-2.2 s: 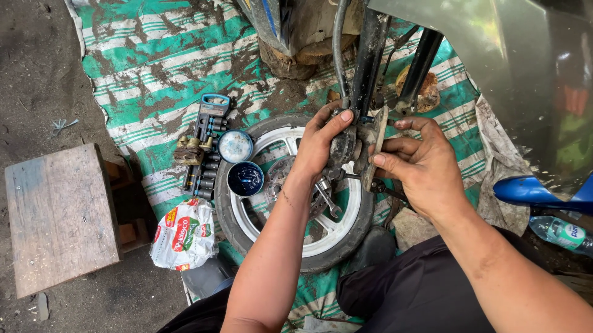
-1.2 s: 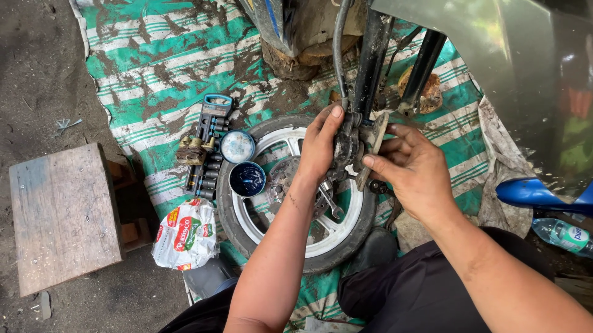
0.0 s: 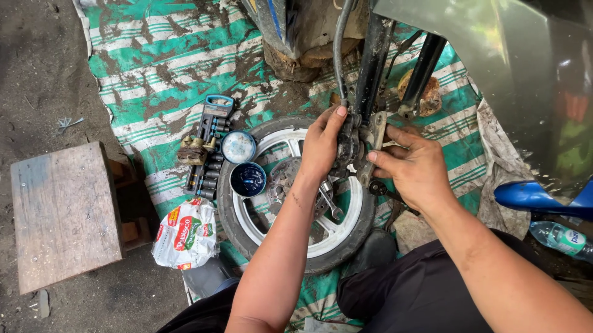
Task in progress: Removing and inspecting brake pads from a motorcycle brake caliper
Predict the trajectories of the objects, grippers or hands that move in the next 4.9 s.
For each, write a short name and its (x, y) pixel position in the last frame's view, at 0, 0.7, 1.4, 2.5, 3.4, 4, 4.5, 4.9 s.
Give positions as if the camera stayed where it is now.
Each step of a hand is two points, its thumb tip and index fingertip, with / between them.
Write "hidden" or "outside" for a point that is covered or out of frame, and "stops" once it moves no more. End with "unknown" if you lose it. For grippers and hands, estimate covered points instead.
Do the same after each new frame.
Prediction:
dark metal brake caliper: (347, 144) (339, 148) (346, 148) (353, 148) (357, 151) (359, 151) (358, 153) (353, 151)
left hand: (343, 110)/(343, 110) (338, 106)/(349, 110) (353, 108)/(356, 111) (356, 108)/(358, 109) (364, 113)/(353, 106) (359, 136)/(365, 122) (364, 132)/(361, 122) (358, 119)/(367, 115)
right hand: (372, 156)/(387, 132) (351, 194)/(380, 124) (352, 200)/(387, 111) (355, 201)/(391, 101) (361, 189)/(405, 112) (369, 197)/(396, 120) (371, 194)/(399, 117) (363, 191)/(402, 109)

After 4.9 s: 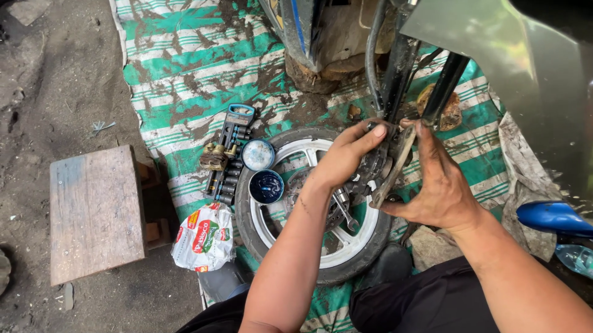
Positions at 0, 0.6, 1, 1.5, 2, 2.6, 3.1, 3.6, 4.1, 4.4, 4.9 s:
dark metal brake caliper: (372, 163) (371, 163) (377, 165) (386, 154) (372, 160) (377, 153) (384, 123) (376, 111) (332, 119) (327, 117) (344, 119)
grey metal caliper bracket with pins: (397, 166) (391, 165) (399, 169) (410, 165) (392, 160) (398, 147) (409, 123) (399, 114) (339, 110) (333, 109) (364, 122)
left hand: (379, 132)/(388, 128) (375, 134)/(384, 129) (387, 135)/(391, 130) (392, 167)/(399, 132) (378, 148)/(379, 144) (374, 124)/(388, 131) (414, 169)/(372, 95) (391, 146)/(351, 95) (319, 154)/(293, 97) (310, 148)/(292, 100) (353, 157)/(316, 106)
right hand: (382, 202)/(423, 123) (375, 200)/(416, 122) (375, 205)/(421, 119) (396, 210)/(428, 121) (384, 205)/(400, 109) (390, 175)/(399, 94) (413, 128)/(401, 88) (434, 101)/(382, 70) (388, 116)/(348, 67) (384, 114)/(347, 75) (412, 90)/(349, 70)

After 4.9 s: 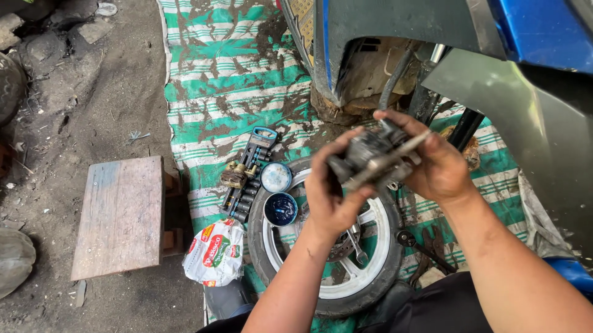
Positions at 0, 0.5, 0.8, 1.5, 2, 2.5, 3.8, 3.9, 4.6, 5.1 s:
dark metal brake caliper: (370, 155) (400, 169) (401, 170) (417, 174) (420, 181) (415, 179) (390, 210) (390, 210) (393, 217) (389, 210)
grey metal caliper bracket with pins: (388, 160) (424, 183) (428, 185) (445, 184) (446, 188) (438, 191) (413, 212) (413, 211) (422, 218) (447, 224)
left hand: (376, 191)/(345, 141) (413, 204)/(393, 159) (416, 209)/(387, 152) (436, 207)/(413, 162) (434, 210)/(417, 172) (434, 208)/(413, 190) (389, 182)/(388, 186) (390, 183)/(391, 186) (397, 187)/(401, 189) (386, 171)/(393, 183)
right hand: (436, 136)/(378, 112) (464, 125)/(388, 124) (450, 130)/(422, 103) (479, 122)/(421, 113) (481, 119)/(422, 119) (478, 123)/(426, 125) (409, 221)/(416, 210) (410, 220)/(414, 210) (392, 266)/(443, 179) (408, 261)/(454, 175)

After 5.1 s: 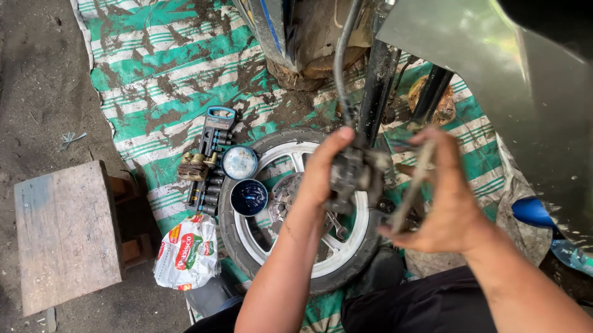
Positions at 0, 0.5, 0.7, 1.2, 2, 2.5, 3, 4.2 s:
dark metal brake caliper: (354, 176) (355, 174) (358, 174) (362, 171) (363, 171) (362, 172) (360, 170) (366, 176)
grey metal caliper bracket with pins: (414, 185) (415, 184) (411, 184) (409, 180) (404, 180) (395, 180) (385, 178) (387, 183)
left hand: (345, 134)/(356, 146) (342, 127)/(358, 147) (345, 127)/(362, 144) (349, 124)/(369, 136) (350, 125)/(367, 140) (357, 131)/(374, 140) (344, 121)/(370, 144) (347, 131)/(369, 146)
right hand: (378, 227)/(418, 130) (388, 244)/(425, 129) (385, 240)/(423, 128) (374, 231)/(426, 122) (365, 230)/(426, 125) (362, 231)/(414, 122) (358, 230)/(405, 119) (364, 222)/(388, 127)

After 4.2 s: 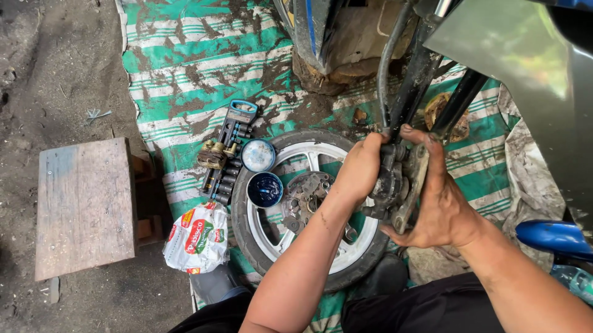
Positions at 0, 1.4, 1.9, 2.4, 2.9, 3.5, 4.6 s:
dark metal brake caliper: (388, 181) (393, 184) (384, 178) (387, 183) (385, 183) (390, 181) (376, 183)
grey metal caliper bracket with pins: (413, 188) (419, 186) (421, 186) (418, 186) (442, 174) (436, 180) (403, 189)
left hand: (376, 136)/(393, 154) (397, 141)/(406, 157) (373, 127)/(390, 150) (381, 133)/(398, 148) (374, 130)/(387, 161) (378, 132)/(396, 144) (368, 131)/(381, 154)
right hand: (384, 224)/(423, 133) (392, 227)/(423, 129) (394, 229)/(430, 132) (388, 233)/(422, 133) (434, 226)/(416, 129) (426, 220)/(418, 121) (383, 242)/(396, 133)

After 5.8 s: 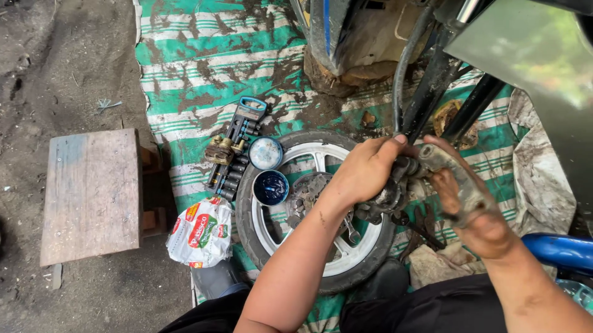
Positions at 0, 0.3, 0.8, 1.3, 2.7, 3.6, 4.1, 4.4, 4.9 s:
dark metal brake caliper: (391, 190) (397, 188) (389, 190) (394, 192) (385, 179) (354, 171) (353, 170) (361, 176) (372, 180)
grey metal caliper bracket with pins: (459, 181) (438, 186) (431, 193) (443, 191) (450, 198) (501, 183) (498, 187) (475, 193) (430, 194)
left hand: (397, 141)/(410, 155) (396, 133)/(423, 148) (397, 151)/(405, 157) (403, 144)/(407, 156) (385, 136)/(389, 161) (349, 123)/(395, 144) (347, 123)/(396, 146) (358, 129)/(396, 147) (378, 137)/(411, 155)
right hand: (470, 218)/(431, 136) (422, 238)/(429, 131) (414, 247)/(431, 138) (412, 244)/(438, 134) (418, 247)/(454, 140) (589, 198)/(437, 157) (578, 185)/(424, 168) (450, 250)/(474, 136) (403, 246)/(438, 140)

